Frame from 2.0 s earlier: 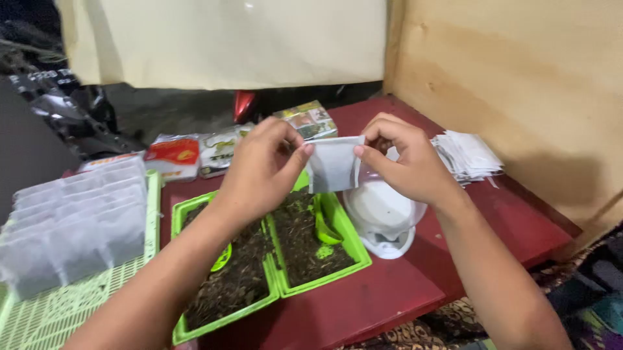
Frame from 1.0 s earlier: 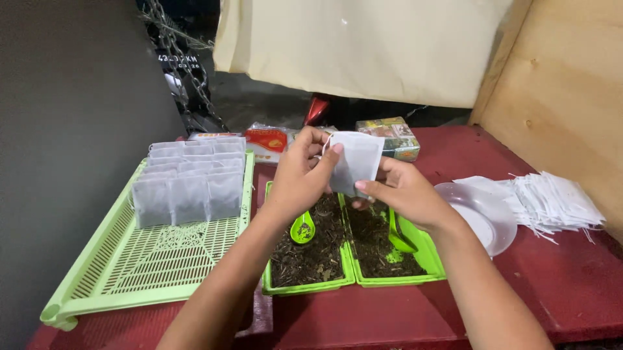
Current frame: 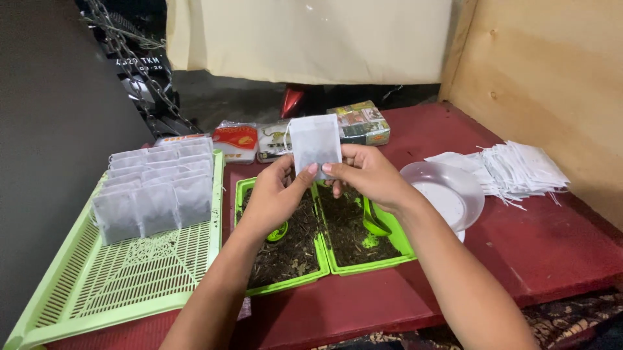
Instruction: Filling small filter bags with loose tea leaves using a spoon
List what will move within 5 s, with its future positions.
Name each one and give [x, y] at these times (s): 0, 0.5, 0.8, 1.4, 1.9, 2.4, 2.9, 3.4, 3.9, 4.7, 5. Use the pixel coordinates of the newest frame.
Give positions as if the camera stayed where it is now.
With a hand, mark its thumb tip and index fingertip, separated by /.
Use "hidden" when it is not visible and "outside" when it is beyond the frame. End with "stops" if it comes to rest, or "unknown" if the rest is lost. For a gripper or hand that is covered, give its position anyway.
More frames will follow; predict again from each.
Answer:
left hand: [315, 165]/[311, 174] [314, 162]/[313, 171] [315, 160]/[315, 169] [311, 167]/[306, 181] [317, 161]/[314, 170] [317, 167]/[314, 171] [307, 162]/[303, 168] [322, 165]/[322, 164] [315, 161]/[314, 167] [312, 163]/[312, 177] [317, 163]/[317, 168]
right hand: [324, 168]/[319, 165] [328, 168]/[325, 173] [329, 163]/[332, 170] [328, 160]/[326, 166] [325, 163]/[322, 166] [324, 166]/[323, 167] [322, 177]/[322, 175] [326, 172]/[327, 175] [324, 171]/[325, 174] [326, 168]/[327, 178] [325, 171]/[328, 181]

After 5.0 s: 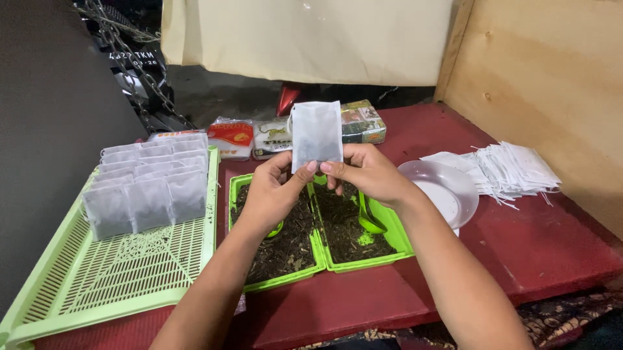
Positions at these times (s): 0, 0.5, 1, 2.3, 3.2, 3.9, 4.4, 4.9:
white filter bag with tea leaves: [317, 136] [327, 146] [325, 151] [319, 141] [318, 149] [316, 160] [317, 164] [316, 166]
left hand: [314, 157]/[314, 163] [320, 172]/[316, 177] [325, 177]/[324, 167] [322, 162]/[315, 162] [318, 168]/[313, 163] [317, 160]/[316, 148] [316, 160]/[315, 154] [313, 161]/[312, 158]
right hand: [321, 165]/[324, 176] [329, 180]/[328, 175] [328, 184]/[326, 180] [329, 167]/[325, 159] [321, 162]/[319, 155] [321, 160]/[316, 145] [319, 162]/[316, 145] [320, 163]/[317, 150]

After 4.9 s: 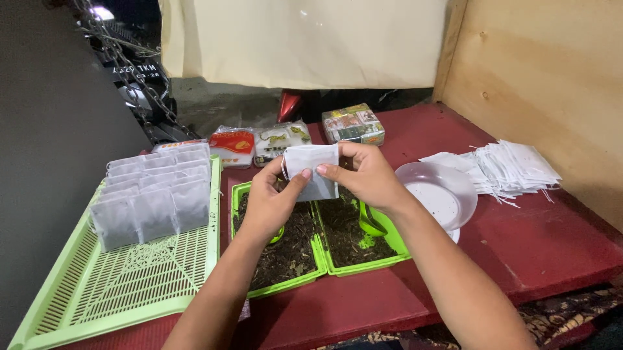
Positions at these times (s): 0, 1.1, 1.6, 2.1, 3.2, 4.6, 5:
white filter bag with tea leaves: [312, 172] [309, 173] [313, 172] [313, 173] [307, 169] [307, 143] [309, 141]
right hand: [317, 169]/[314, 157] [313, 173]/[307, 160] [317, 168]/[311, 156] [315, 171]/[309, 157] [316, 174]/[317, 170] stops

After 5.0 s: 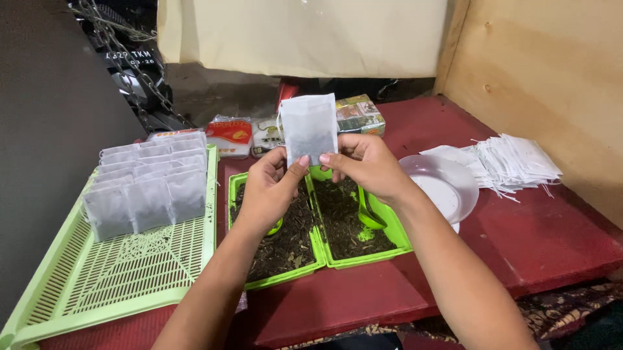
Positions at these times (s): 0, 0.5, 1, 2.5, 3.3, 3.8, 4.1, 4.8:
left hand: [308, 159]/[306, 166] [307, 160]/[306, 165] [305, 160]/[304, 162] [298, 157]/[299, 161] [295, 154]/[295, 159] [297, 152]/[296, 158] [301, 156]/[299, 160] [303, 159]/[302, 162]

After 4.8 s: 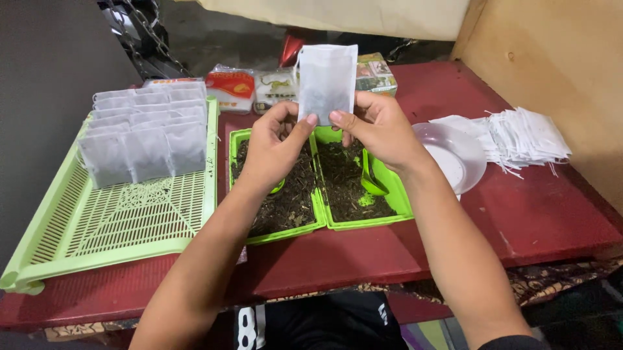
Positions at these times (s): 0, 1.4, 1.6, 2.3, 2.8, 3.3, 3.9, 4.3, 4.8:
white filter bag with tea leaves: [326, 85] [302, 82] [301, 83] [319, 81] [319, 86] [321, 91] [318, 105] stops
left hand: [311, 117]/[310, 121] [303, 110]/[303, 102] [303, 112]/[293, 115] [324, 130]/[314, 116] [308, 115]/[308, 119] [312, 114]/[312, 117] [312, 116]/[313, 118] [315, 117]/[315, 115] [322, 120]/[321, 116]
right hand: [331, 113]/[330, 112] [330, 114]/[346, 103] [319, 129]/[318, 111] [328, 117]/[327, 105] [329, 115]/[329, 109] [336, 107]/[341, 110] [325, 118]/[326, 115] [322, 116]/[323, 110] [324, 120]/[323, 108]

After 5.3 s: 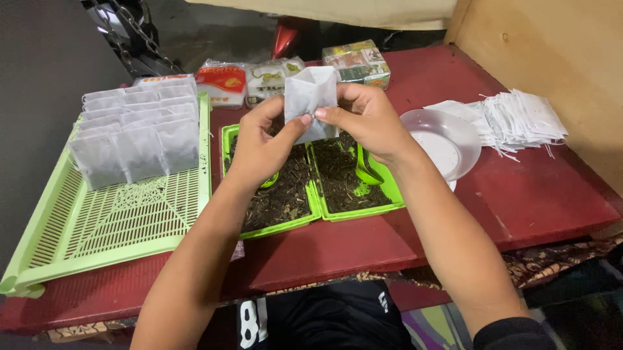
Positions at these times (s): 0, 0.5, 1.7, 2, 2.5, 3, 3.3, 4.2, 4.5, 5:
white filter bag with tea leaves: [311, 103] [312, 107] [310, 107] [306, 100] [305, 104] [304, 110] [309, 110] [315, 120] [314, 107] [313, 92]
left hand: [308, 117]/[308, 111] [315, 124]/[313, 110] [311, 122]/[310, 107] [302, 122]/[307, 95] [311, 131]/[307, 93] [299, 133]/[304, 92] [300, 128]/[301, 94] [299, 127]/[306, 105] [306, 119]/[302, 111] [310, 117]/[302, 101]
right hand: [315, 116]/[314, 102] [315, 110]/[314, 95] [314, 127]/[318, 109] [314, 122]/[308, 103] [314, 123]/[303, 111] [316, 124]/[309, 113] [320, 118]/[313, 107] [332, 122]/[321, 112] [325, 120]/[318, 109] [322, 111]/[313, 101]

